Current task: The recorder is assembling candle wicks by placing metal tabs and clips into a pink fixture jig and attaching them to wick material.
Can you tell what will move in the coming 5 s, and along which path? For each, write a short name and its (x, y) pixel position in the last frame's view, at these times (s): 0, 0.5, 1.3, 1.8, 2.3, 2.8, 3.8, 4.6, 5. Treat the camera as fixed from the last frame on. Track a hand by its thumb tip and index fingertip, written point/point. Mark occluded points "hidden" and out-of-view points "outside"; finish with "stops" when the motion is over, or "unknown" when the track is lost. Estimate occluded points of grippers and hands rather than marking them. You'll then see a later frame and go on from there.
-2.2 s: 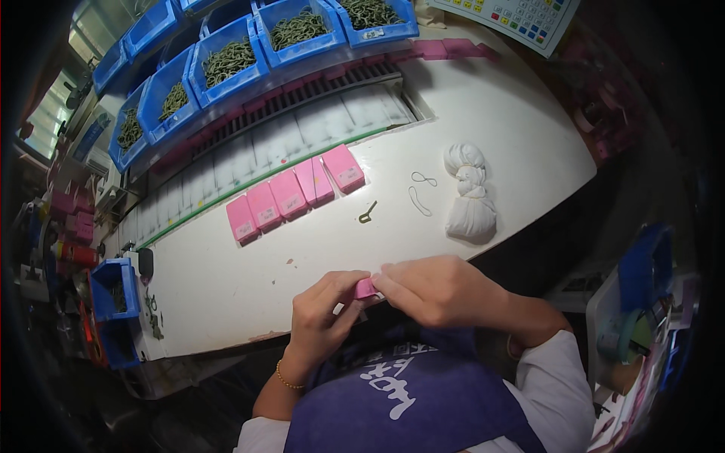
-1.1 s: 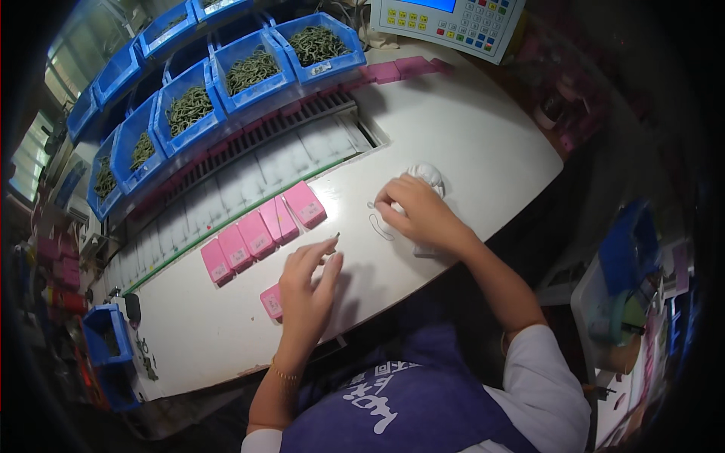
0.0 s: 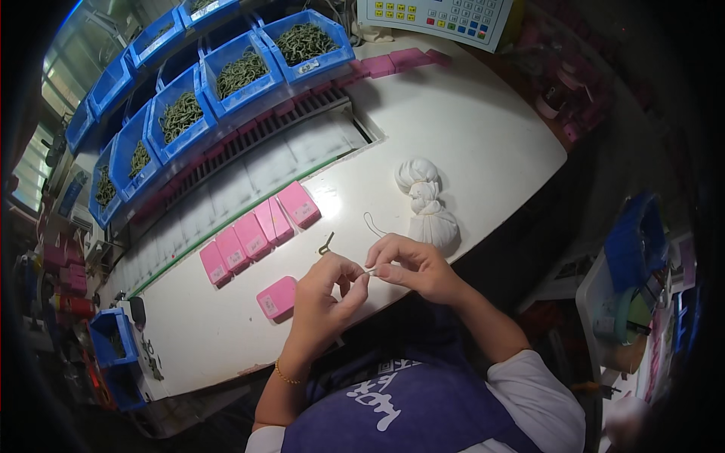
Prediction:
pink rubber mold block: (278, 298) (278, 298) (278, 298) (278, 298) (278, 298) (278, 298) (325, 309) (324, 317) (312, 318)
thin rubber band: (369, 271) (405, 268) (361, 287) (355, 290) (352, 288) (358, 308) (326, 307) (333, 313) (319, 315)
thin rubber band: (372, 224) (368, 223) (361, 287) (355, 290) (351, 289) (358, 308) (325, 308) (331, 314) (318, 315)
left hand: (364, 276)/(357, 277) (389, 268)/(385, 239) (358, 298)/(357, 294) (346, 294)/(344, 290) (349, 296)/(348, 294) (347, 293)/(349, 290) (326, 319)/(325, 296) (329, 325)/(326, 306) (318, 328)/(307, 308)
right hand: (379, 273)/(373, 266) (416, 255)/(409, 264) (372, 293)/(364, 290) (362, 299)/(354, 295) (361, 308)/(356, 295) (368, 308)/(333, 295) (338, 327)/(320, 292) (349, 333)/(334, 300) (346, 311)/(338, 297)

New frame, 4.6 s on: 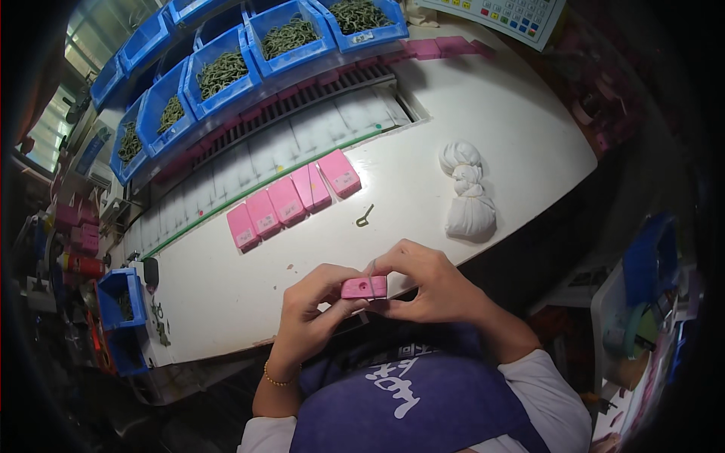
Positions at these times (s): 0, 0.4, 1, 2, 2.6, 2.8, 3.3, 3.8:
pink rubber mold block: (364, 288) (354, 287) (318, 274) (291, 262) (212, 211) (184, 187) (159, 204) (159, 204)
thin rubber band: (372, 285) (358, 285) hidden (302, 262) hidden hidden hidden hidden
thin rubber band: (372, 285) (358, 285) hidden (302, 262) hidden hidden hidden hidden
green wax loop with stem: (364, 217) (364, 217) (364, 217) (364, 217) (369, 220) (363, 221) (361, 232) (371, 259)
left hand: (362, 299)/(361, 279) (353, 300)/(345, 278) (312, 269)/(308, 253) (306, 283)/(277, 259) (242, 218)/(218, 217) (205, 184)/(184, 190) (361, 245)/(353, 224) (365, 260)/(368, 254)
right hand: (380, 308)/(369, 273) (379, 287)/(370, 271) (509, 135)/(514, 120) (492, 115)/(513, 86) (383, 220)/(383, 215) (380, 216)/(380, 212) (382, 239)/(382, 220) (382, 267)/(384, 250)

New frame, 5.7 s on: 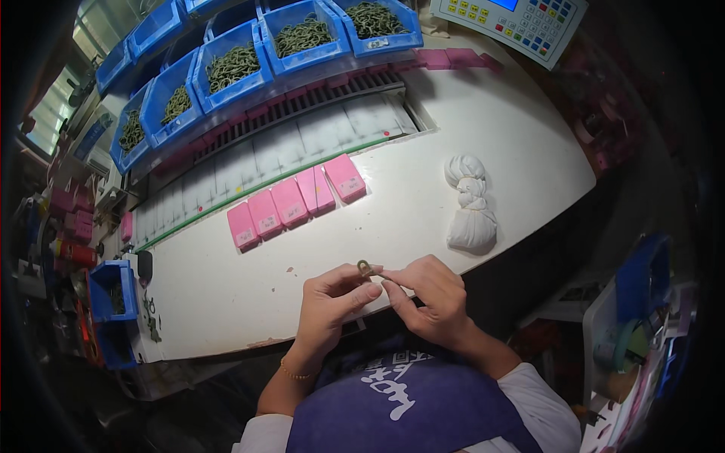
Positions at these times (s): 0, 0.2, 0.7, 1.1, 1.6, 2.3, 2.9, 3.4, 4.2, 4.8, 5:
pink rubber mold block: (344, 179) (344, 179) (344, 179) (344, 179) (344, 179) (346, 178) (340, 263) (360, 265) (323, 284) (333, 287) (334, 287)
green wax loop with stem: (366, 268) (365, 274) (370, 279) (365, 279) (361, 276) (360, 263) hidden hidden (341, 246) stops
green wax loop with stem: hidden hidden hidden hidden hidden hidden hidden hidden (311, 269) (381, 238) (391, 206)
knotted white cloth pouch: (471, 206) (471, 206) (471, 206) (471, 206) (471, 206) (471, 206) (471, 206) (471, 206) (471, 206) (471, 206) (466, 185)
left hand: (374, 281)/(374, 277) (375, 286)/(376, 277) (383, 286)/(380, 284) (379, 290)/(377, 289) (373, 289)/(369, 285) (366, 271)/(358, 275) (364, 288)/(352, 241) (380, 288)/(349, 243) (272, 248)/(331, 259) (297, 243)/(340, 250) (296, 241)/(340, 248)
right hand: (391, 285)/(389, 273) (392, 286)/(387, 276) (396, 287)/(397, 285) (395, 291)/(396, 289) (349, 335)/(349, 330) (364, 194)/(341, 145) (366, 289)/(345, 216) (382, 251)/(354, 238) (353, 290)/(347, 250) (398, 232)/(396, 219) (462, 200)/(461, 166)

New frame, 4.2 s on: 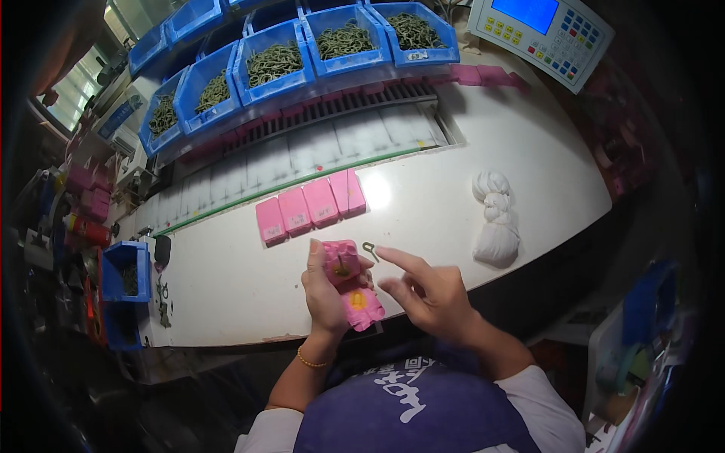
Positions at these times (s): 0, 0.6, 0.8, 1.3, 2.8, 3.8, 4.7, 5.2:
pink rubber mold block: (351, 283) (359, 287) (359, 287) (370, 311) (384, 277) (322, 277) (239, 152) (235, 170)
green wax loop with stem: (341, 267) (410, 244) (423, 214) (423, 214) (423, 214) (422, 214) (430, 229) (371, 273)
knotted white cloth pouch: (496, 219) (496, 219) (494, 200) (402, 275) (502, 248) stops
left hand: (304, 243)/(361, 260) (327, 241)/(368, 253) (327, 240)/(369, 251) (340, 245)/(383, 257) (343, 262)/(377, 260) (319, 282)/(310, 254) (250, 160)/(236, 153) (380, 284)/(379, 268)
right hand: (381, 292)/(379, 252) (427, 240)/(426, 227) (488, 214)/(490, 181) (408, 297)/(378, 287) (387, 293)/(383, 248) (420, 248)/(421, 218) (445, 239)/(446, 231) (397, 283)/(399, 250)

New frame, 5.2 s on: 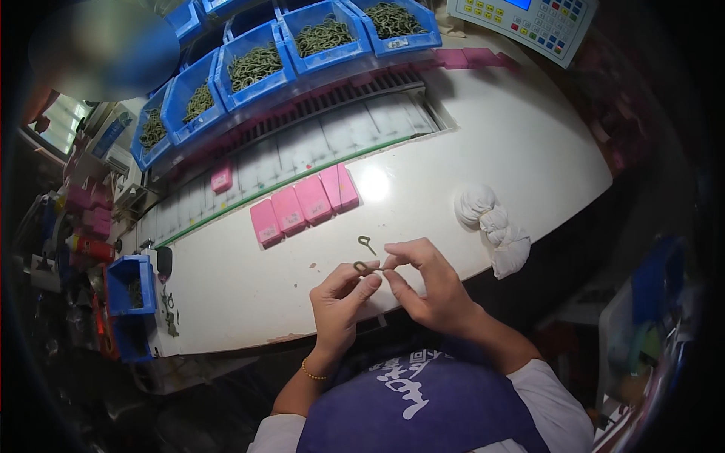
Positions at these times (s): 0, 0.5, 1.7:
left hand: (377, 278)/(375, 262) (376, 277)/(378, 274) (378, 283)/(386, 281)
right hand: (393, 276)/(391, 243) (399, 286)/(400, 274) (391, 321)/(391, 316)

